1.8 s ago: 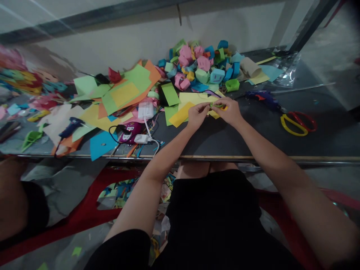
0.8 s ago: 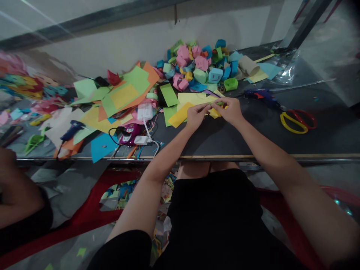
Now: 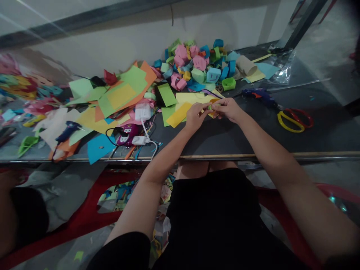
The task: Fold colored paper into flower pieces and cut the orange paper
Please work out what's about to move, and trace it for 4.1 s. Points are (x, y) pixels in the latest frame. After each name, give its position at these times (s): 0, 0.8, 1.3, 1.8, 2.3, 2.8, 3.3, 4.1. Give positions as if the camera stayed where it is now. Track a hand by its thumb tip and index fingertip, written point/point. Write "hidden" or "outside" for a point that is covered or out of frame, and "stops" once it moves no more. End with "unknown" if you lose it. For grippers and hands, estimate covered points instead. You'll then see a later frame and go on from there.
left hand: (213, 109)/(211, 105) (208, 103)/(209, 104) (209, 107)/(211, 108) (210, 108)/(209, 113) (212, 114)/(210, 118) (212, 111)/(210, 112) (211, 107)/(211, 114) (211, 105)/(210, 115)
right hand: (208, 106)/(212, 109) (207, 109)/(207, 102) (208, 107)/(208, 110) (208, 108)/(209, 110) (209, 116)/(208, 114) (210, 109)/(211, 108) (209, 105)/(211, 105) (209, 105)/(209, 104)

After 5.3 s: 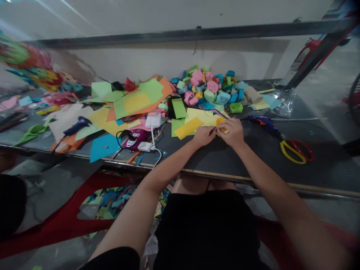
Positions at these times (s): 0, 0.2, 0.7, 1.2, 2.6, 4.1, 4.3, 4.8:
left hand: (216, 129)/(213, 136) (215, 129)/(213, 136) (214, 121)/(213, 128) (213, 122)/(216, 124) (218, 126)/(215, 130) (220, 123)/(219, 129) (215, 125)/(214, 128) (217, 125)/(219, 128)
right hand: (217, 126)/(218, 130) (217, 126)/(216, 130) (215, 127)/(211, 121) (218, 123)/(217, 123) (217, 124)/(217, 125) (221, 124)/(215, 124) (215, 127)/(215, 132) (219, 125)/(216, 125)

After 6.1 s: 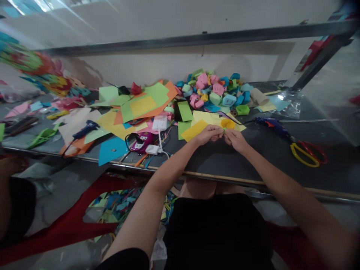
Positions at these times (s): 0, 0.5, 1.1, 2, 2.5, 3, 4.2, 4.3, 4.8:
dark blue glue gun: (273, 123) (273, 123) (273, 123) (277, 120) (289, 109) (278, 111) (271, 121) stops
green folded paper box: (242, 110) (242, 110) (242, 110) (242, 110) (243, 107) hidden (228, 121) (229, 123) (224, 122)
yellow folded paper box: (227, 124) (227, 124) (227, 124) (227, 124) (227, 124) (227, 124) (227, 124) (236, 120) (237, 120)
left hand: (228, 131)/(219, 137) (227, 130)/(216, 139) (228, 129)/(217, 138) (213, 114)/(216, 112) (236, 112)/(236, 111) unknown
right hand: (225, 130)/(227, 139) (220, 132)/(226, 141) (223, 129)/(229, 140) (267, 126)/(280, 126) (281, 118)/(285, 116) (270, 121)/(276, 117) (248, 118)/(243, 118) (238, 118)/(231, 120) (236, 119)/(234, 108)

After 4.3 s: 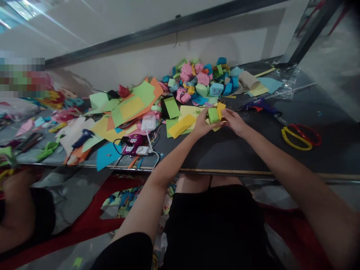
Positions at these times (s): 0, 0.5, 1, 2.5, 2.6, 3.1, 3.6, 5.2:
green folded paper box: (213, 115) (207, 114) (209, 117) hidden (212, 116) (210, 115) (211, 116) (197, 122)
yellow folded paper box: (221, 110) (221, 110) (216, 115) (216, 113) (217, 114) (219, 116) (219, 117) (219, 121)
left hand: (222, 122)/(215, 106) (218, 117)/(217, 106) (208, 106)/(222, 108) unknown
right hand: (222, 108)/(218, 110) (221, 109)/(219, 97) (215, 118)/(212, 105) (217, 119)/(219, 98) (217, 120)/(220, 98) (215, 129)/(220, 103) (214, 129)/(217, 105) (214, 124)/(222, 104)

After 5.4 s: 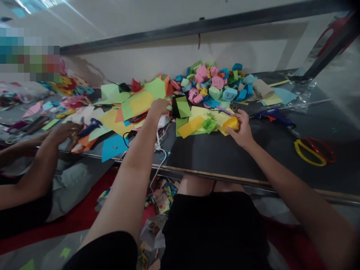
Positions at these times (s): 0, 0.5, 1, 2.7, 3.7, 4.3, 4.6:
yellow folded paper box: (231, 124) (234, 122) (234, 117) (214, 112) stops
pale yellow paper sheet: (224, 122) (224, 122) (224, 122) (224, 122) (244, 112) (230, 126) (239, 128)
left hand: (169, 110)/(170, 105) (167, 109)/(168, 106) (168, 93)/(159, 97) (195, 86)/(194, 87) (194, 108)/(192, 100) (192, 112)/(194, 105) (186, 117)/(185, 110)
right hand: (225, 128)/(236, 110) (227, 127)/(236, 109) (229, 127)/(235, 111) (220, 135)/(225, 127) (269, 109)/(259, 104) (225, 139)/(226, 142) (223, 145)/(228, 149)

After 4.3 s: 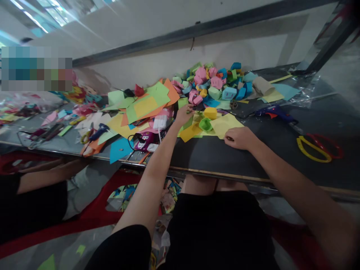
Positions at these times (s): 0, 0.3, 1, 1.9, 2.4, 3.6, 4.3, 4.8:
pale yellow paper sheet: (227, 125) (234, 128) stops
green paper sheet: (185, 127) (185, 127) (180, 118) (227, 119) (233, 125) (235, 134) (229, 147) (239, 121)
left hand: (193, 113)/(194, 107) (187, 119)/(186, 112) (173, 111)/(162, 110) (217, 115)/(214, 115) (216, 127)/(216, 123) (232, 143)/(233, 129) (207, 138)/(225, 136) (227, 125)/(225, 120)
right hand: (225, 138)/(227, 141) (223, 145)/(229, 149) (225, 135)/(226, 130) (230, 122)/(229, 117) (239, 123)/(250, 103) (247, 120)/(239, 115) (229, 130)/(230, 115) (245, 112)/(256, 95)

